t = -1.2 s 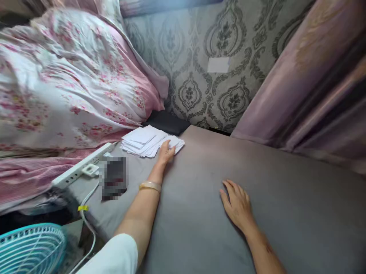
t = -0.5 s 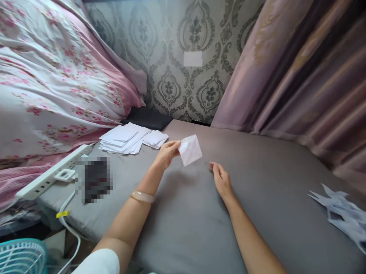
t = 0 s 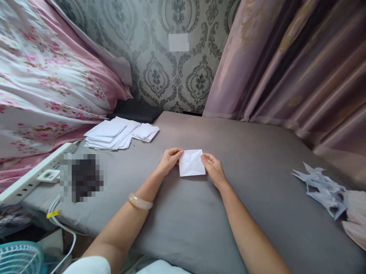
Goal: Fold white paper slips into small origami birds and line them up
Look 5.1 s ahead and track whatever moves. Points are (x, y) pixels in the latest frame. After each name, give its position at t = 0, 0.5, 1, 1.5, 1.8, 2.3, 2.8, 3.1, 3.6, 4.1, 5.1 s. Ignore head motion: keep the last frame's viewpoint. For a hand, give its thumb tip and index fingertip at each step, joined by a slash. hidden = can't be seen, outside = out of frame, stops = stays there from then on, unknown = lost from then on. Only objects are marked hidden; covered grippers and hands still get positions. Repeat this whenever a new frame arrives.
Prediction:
left hand: (185, 151)/(185, 153) (184, 158)/(183, 148) (178, 162)/(186, 162) (184, 163)/(185, 161) (185, 158)/(183, 162) (183, 160)/(181, 161) (189, 167)/(191, 166) (187, 171)/(188, 163) (184, 169)/(184, 172) (185, 162)/(183, 149) (182, 163)/(191, 160)
right hand: (201, 156)/(200, 156) (203, 161)/(198, 160) (208, 170)/(198, 164) (201, 162)/(201, 165) (200, 160)/(203, 165) (201, 160)/(205, 165) (199, 163)/(192, 163) (193, 169)/(190, 164) (201, 171)/(197, 168) (200, 162)/(204, 150) (202, 164)/(195, 162)

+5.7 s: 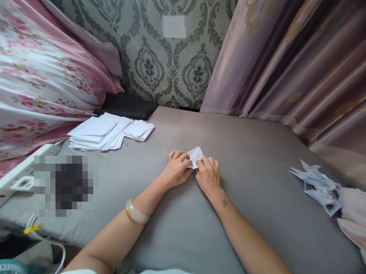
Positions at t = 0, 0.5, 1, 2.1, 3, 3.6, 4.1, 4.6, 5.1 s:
left hand: (191, 169)/(193, 166) (184, 159)/(180, 164) (192, 165)/(193, 161) (187, 163)/(192, 161) (190, 160)/(189, 163) (190, 161)/(194, 162) (189, 163)/(192, 164) (191, 163)/(189, 161) (189, 159)/(191, 156)
right hand: (199, 166)/(196, 166) (200, 160)/(201, 163) (200, 158)/(204, 163) (200, 158)/(197, 158) (199, 160)/(201, 167) (199, 162)/(202, 166) (199, 162)/(200, 159) (199, 163)/(196, 152) (196, 160)/(198, 148)

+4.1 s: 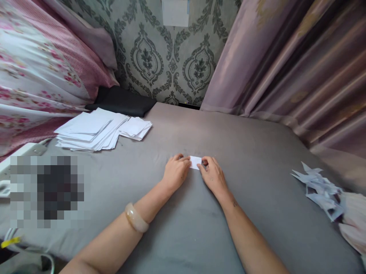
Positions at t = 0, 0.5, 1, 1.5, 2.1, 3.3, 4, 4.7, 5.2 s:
left hand: (189, 165)/(192, 166) (191, 165)/(190, 163) (189, 161)/(192, 158) (197, 163)/(194, 158) (196, 164)/(190, 166) (189, 168)/(189, 169) (189, 163)/(185, 166) (188, 163)/(184, 165) (185, 164)/(183, 165)
right hand: (200, 164)/(201, 161) (200, 165)/(197, 154) (197, 162)/(199, 150) (197, 163)/(194, 159) (201, 160)/(196, 158) (198, 169)/(197, 170) (199, 165)/(199, 169) stops

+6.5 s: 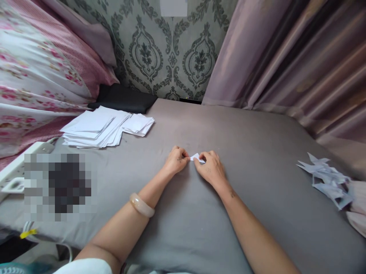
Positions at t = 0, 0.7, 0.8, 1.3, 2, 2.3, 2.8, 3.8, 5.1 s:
small white square paper slip: (196, 158) (196, 158) (197, 158) (202, 160) (206, 161) (202, 160) (205, 159) (202, 160) (197, 160)
left hand: (188, 158)/(188, 158) (187, 159)/(188, 158) (186, 159)/(190, 156) (194, 162)/(198, 163) (205, 162)/(204, 158) (200, 160)/(202, 154) (206, 160)/(206, 155) (202, 156)/(201, 155) (200, 157)/(197, 153)
right hand: (196, 159)/(199, 160) (204, 162)/(202, 160) (209, 164)/(203, 160) (208, 168)/(203, 159) (211, 160)/(211, 158) (213, 159)/(208, 155) (209, 162)/(209, 154) (210, 162)/(210, 165) (212, 162)/(211, 151)

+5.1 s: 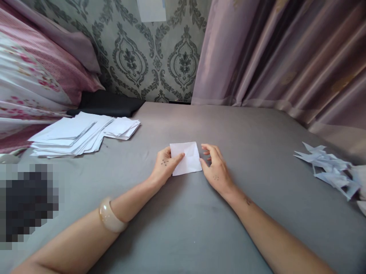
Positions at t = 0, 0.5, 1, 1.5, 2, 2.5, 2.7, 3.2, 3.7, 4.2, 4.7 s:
left hand: (188, 153)/(185, 151) (177, 154)/(178, 142) (178, 173)/(183, 173) (185, 164)/(183, 166) (185, 163)/(184, 164) (185, 162)/(184, 164) (185, 162)/(184, 163) (187, 162)/(183, 162) (186, 162)/(184, 162) (181, 158)/(173, 164) (178, 166)/(183, 163)
right hand: (202, 159)/(200, 147) (198, 170)/(189, 166) (195, 173)/(190, 168) (196, 169)/(193, 171) (198, 166)/(196, 170) (197, 166)/(197, 170) (198, 165)/(197, 170) (198, 167)/(201, 166) (196, 166)/(188, 166) (193, 174)/(185, 171) (195, 174)/(184, 171)

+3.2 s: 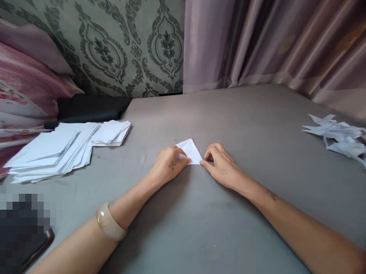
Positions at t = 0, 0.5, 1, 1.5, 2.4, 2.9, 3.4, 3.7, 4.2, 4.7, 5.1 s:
left hand: (190, 159)/(186, 160) (189, 159)/(187, 160) (183, 156)/(176, 164) (181, 165)/(186, 161) (183, 165)/(185, 161) (178, 162)/(186, 161) (186, 160)/(187, 161) (181, 165)/(190, 165) (184, 171)/(188, 172) (183, 171)/(189, 169) (181, 171)/(187, 172)
right hand: (203, 162)/(206, 160) (201, 162)/(192, 164) (199, 171)/(189, 170) (201, 171)/(189, 169) (203, 173)/(190, 169) (203, 173)/(190, 168) (203, 173)/(189, 168) (206, 170)/(192, 169) (202, 158)/(205, 157) (201, 161)/(203, 158) (202, 162)/(202, 161)

